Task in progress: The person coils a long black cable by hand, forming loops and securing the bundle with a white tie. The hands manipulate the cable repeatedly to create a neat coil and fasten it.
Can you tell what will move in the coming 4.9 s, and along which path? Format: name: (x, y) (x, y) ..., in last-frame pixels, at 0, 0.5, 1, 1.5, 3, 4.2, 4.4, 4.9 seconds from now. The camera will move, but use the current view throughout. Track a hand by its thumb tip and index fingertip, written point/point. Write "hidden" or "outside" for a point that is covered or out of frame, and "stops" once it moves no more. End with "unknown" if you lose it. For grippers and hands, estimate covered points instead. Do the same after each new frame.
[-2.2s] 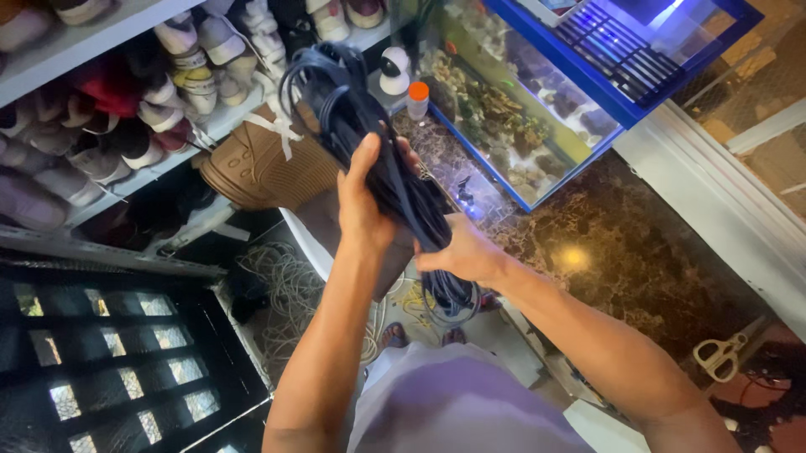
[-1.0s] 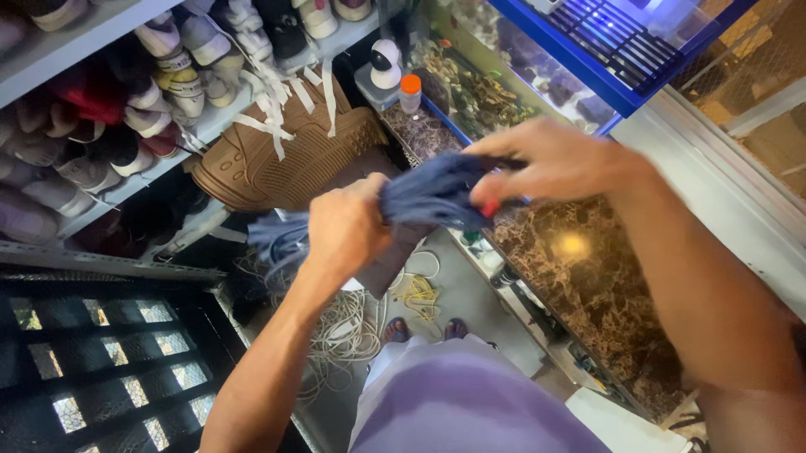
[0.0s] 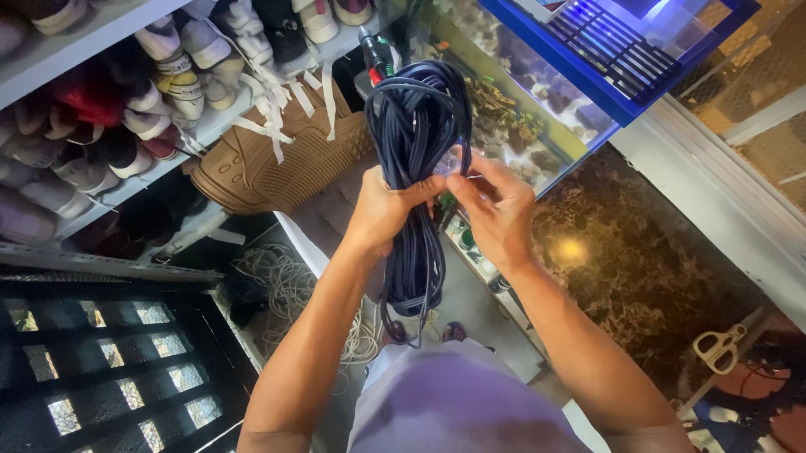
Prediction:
coiled black cable: (413, 191) (413, 196) (414, 201) (422, 214) (409, 236) (454, 249) (456, 250) (463, 208)
left hand: (443, 182)/(434, 185) (446, 180)/(436, 185) (453, 188)/(445, 180) (453, 219)/(449, 199) (433, 238)/(431, 211) (482, 261)/(484, 238) (483, 260)/(485, 237) (494, 206)/(488, 203)
right hand: (452, 180)/(454, 155) (450, 185)/(456, 170) (446, 207)/(444, 188) (442, 220)/(444, 209) (488, 200)/(490, 183) (526, 256)/(516, 232) (524, 257)/(514, 226) (462, 273)/(532, 194)

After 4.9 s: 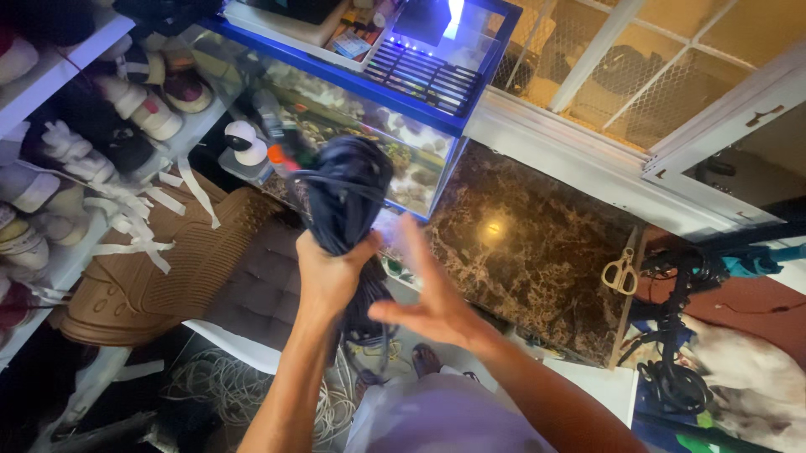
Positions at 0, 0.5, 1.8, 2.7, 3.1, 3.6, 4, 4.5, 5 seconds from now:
coiled black cable: (349, 252) (337, 253) (357, 236) (317, 216) (245, 216) (259, 210) (290, 210) (293, 203) (326, 203)
left hand: (376, 239)/(370, 237) (362, 239)/(348, 232) (382, 226)/(373, 217) (346, 212)/(336, 204) (249, 186)/(249, 180) (257, 184)/(269, 200) (295, 188)/(295, 197) (299, 185)/(306, 196) (350, 185)/(349, 184)
right hand: (369, 313)/(404, 216) (359, 335)/(360, 298) (369, 298)/(378, 281) (355, 293)/(368, 242) (419, 296)/(379, 245) (398, 311)/(403, 246) (407, 297)/(404, 238) (395, 312)/(392, 242) (401, 308)/(387, 232)

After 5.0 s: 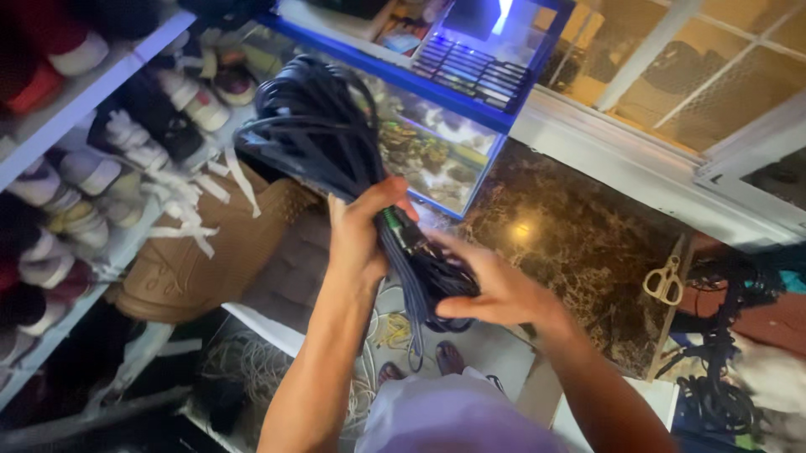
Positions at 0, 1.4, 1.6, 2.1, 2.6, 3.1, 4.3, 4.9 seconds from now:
coiled black cable: (371, 201) (432, 254) (433, 248) (407, 245) (361, 264) (335, 277) (235, 331) (289, 297)
left hand: (396, 184)/(395, 184) (454, 270)/(437, 183) (459, 267)/(452, 212) (434, 265)/(423, 238) (391, 283)/(387, 270) (362, 299)/(361, 285) (278, 324)/(263, 314) (315, 307)/(284, 278)
right hand: (441, 307)/(428, 232) (427, 232)/(414, 153) (420, 221)/(413, 169) (385, 219)/(384, 174) (332, 243)/(328, 198) (303, 252)/(297, 202) (242, 358)/(192, 272) (261, 330)/(255, 308)

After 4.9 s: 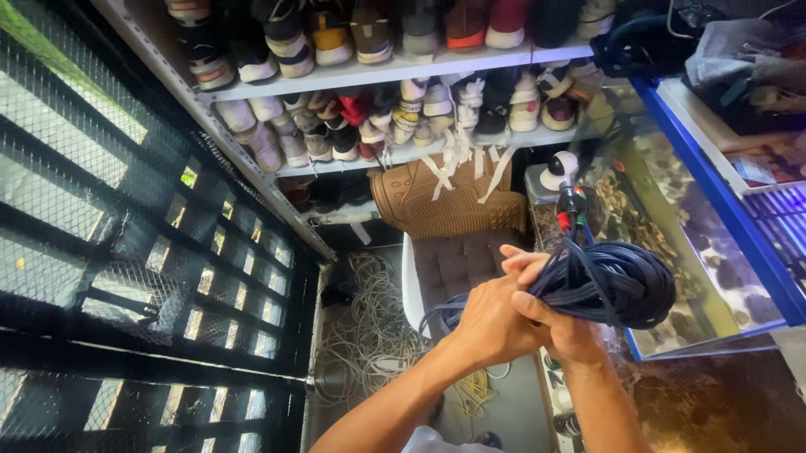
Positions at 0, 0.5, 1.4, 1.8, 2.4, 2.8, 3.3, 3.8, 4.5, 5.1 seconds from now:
coiled black cable: (548, 299) (558, 310) (544, 314) (542, 293) (465, 270) (381, 276) (354, 273) (354, 275) (362, 280) (353, 299)
left hand: (551, 323)/(550, 284) (559, 336)/(561, 282) (547, 348)/(550, 310) (550, 326)/(556, 281) (472, 290)/(470, 271) (397, 292)/(394, 277) (375, 283)/(372, 271) (374, 282)/(370, 274) (383, 280)/(376, 276) (375, 299)/(369, 299)
right hand: (515, 300)/(524, 283) (528, 304)/(533, 297) (520, 333)/(509, 302) (518, 309)/(506, 270) (493, 300)/(490, 275) (483, 289)/(483, 270) (480, 247)/(479, 242) (496, 188)/(498, 184) (458, 184)/(460, 183) (481, 160)/(489, 162)

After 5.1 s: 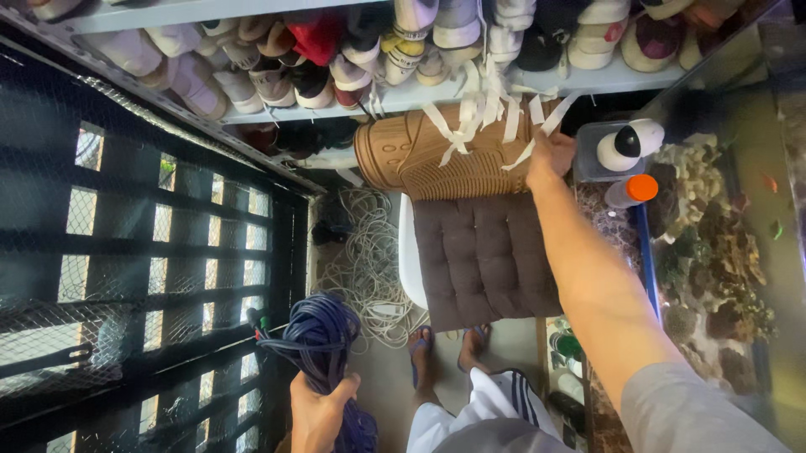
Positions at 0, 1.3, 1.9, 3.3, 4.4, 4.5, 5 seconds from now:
coiled black cable: (324, 374) (349, 361) (443, 405) outside outside outside outside
white tie strip: (547, 128) (545, 161) (610, 354) outside outside outside outside
left hand: (354, 378)/(346, 370) (374, 374)/(371, 359) (474, 434)/(475, 394) outside outside outside outside
right hand: (536, 130)/(548, 135) (546, 153)/(554, 154) (623, 404)/(642, 381) outside outside outside outside

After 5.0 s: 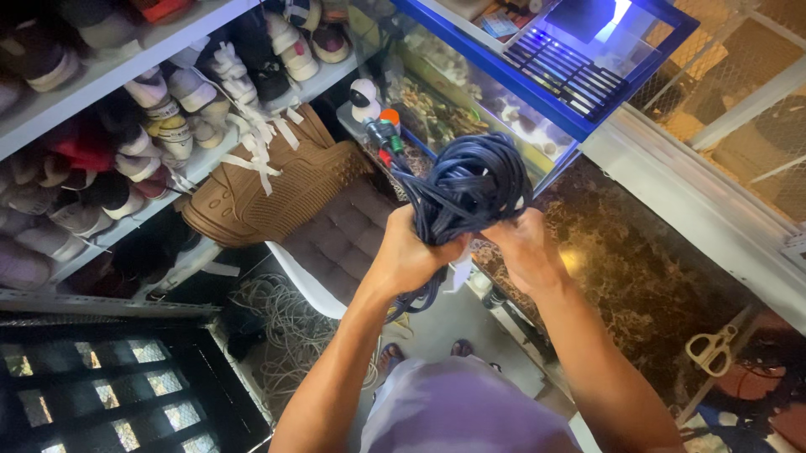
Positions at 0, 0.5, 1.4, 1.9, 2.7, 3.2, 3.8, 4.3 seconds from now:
coiled black cable: (441, 224) (423, 219) (432, 232) (442, 231) (447, 233) (441, 239) (447, 246) (454, 243)
white tie strip: (462, 259) (474, 222) (437, 228) (440, 232) (479, 277) (446, 239) (450, 246) (458, 246)
left hand: (465, 241)/(466, 222) (451, 240)/(452, 213) (461, 241)/(451, 189) (463, 251)/(459, 190) (447, 221)/(458, 200) (429, 213)/(460, 218) (436, 220)/(467, 205) (453, 217)/(441, 164)
right hand: (478, 222)/(471, 206) (489, 200)/(487, 199) (445, 225)/(454, 216) (446, 230)/(463, 203) (454, 240)/(456, 229) (458, 246)/(453, 208) (461, 257)/(445, 222) (464, 259)/(458, 208)

